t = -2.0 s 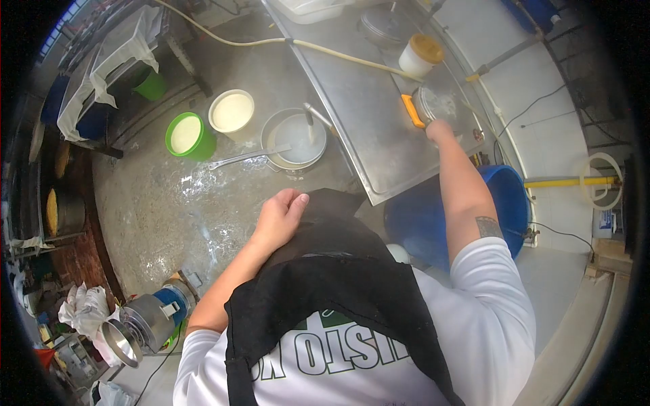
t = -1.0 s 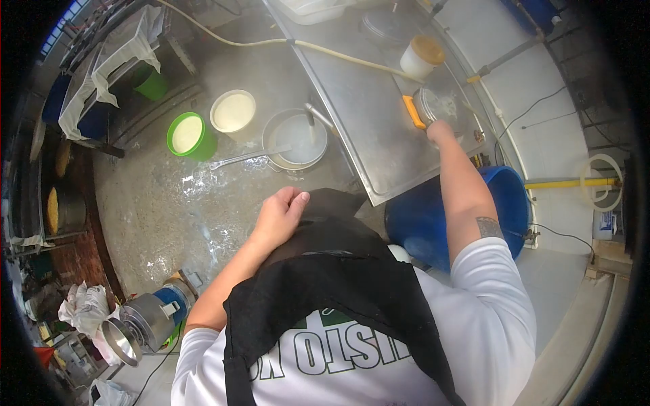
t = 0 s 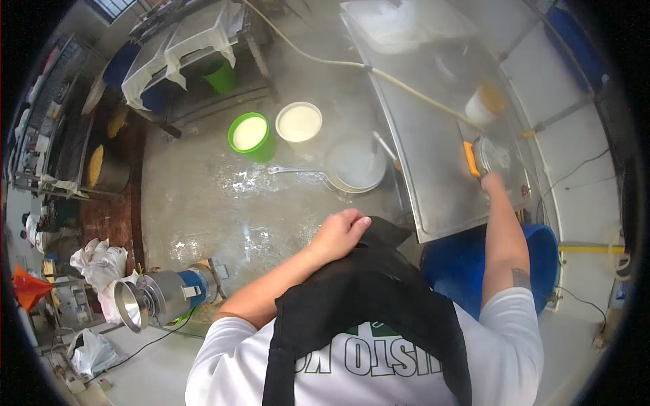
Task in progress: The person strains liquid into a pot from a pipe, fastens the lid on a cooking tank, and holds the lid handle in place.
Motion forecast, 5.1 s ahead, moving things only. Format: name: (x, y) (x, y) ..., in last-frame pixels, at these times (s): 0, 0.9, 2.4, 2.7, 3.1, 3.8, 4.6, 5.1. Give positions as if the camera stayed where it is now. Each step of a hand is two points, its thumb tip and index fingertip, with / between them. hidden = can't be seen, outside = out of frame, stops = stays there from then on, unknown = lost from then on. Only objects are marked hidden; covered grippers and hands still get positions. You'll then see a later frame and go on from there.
left hand: (367, 221)/(361, 221) (367, 220)/(362, 219) (370, 218)/(365, 219) (378, 216)/(372, 218) (391, 219)/(384, 221) (387, 225)/(381, 226) (378, 225)/(371, 225) (379, 221)/(373, 222)

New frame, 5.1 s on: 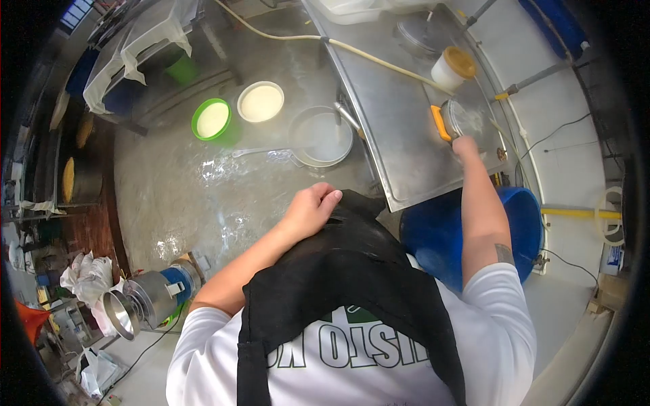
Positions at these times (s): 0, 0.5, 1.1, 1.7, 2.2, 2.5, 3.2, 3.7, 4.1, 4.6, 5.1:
yellow drain valve lever: (361, 133) (361, 133) (361, 133) (361, 133) (361, 133) (361, 133) hidden hidden (353, 145) stops
yellow steam valve lever: (501, 95) (501, 95) (501, 95) (501, 95) (501, 95) (501, 95) (501, 95) (501, 95) (497, 96) (503, 82) (503, 82)
right hand: (456, 143)/(458, 145) (457, 145)/(457, 146) (456, 146)/(458, 147) (457, 144)/(458, 146) (457, 145)/(458, 147) (457, 145)/(458, 149) (457, 145)/(456, 150) (466, 139)/(465, 146) (496, 93)/(498, 93) (461, 143)/(463, 137) (458, 150)/(461, 144)

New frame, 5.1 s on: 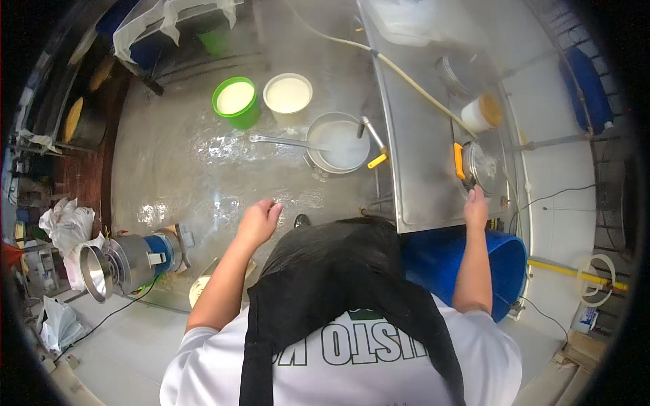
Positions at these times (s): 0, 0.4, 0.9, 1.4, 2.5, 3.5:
long-handled metal mesh strainer: (309, 145) (309, 145) (310, 142) (312, 138) (303, 160) (310, 237)
left hand: (280, 206)/(275, 206) (210, 224)/(210, 229) (193, 198)/(194, 205) (178, 167)/(179, 173) (193, 168)/(194, 169) (276, 254)/(269, 247)
right hand: (473, 191)/(477, 187) (392, 139)/(397, 135) (263, 133)/(270, 144) (283, 123)/(280, 128) (270, 189)/(269, 194) (293, 306)/(294, 307)

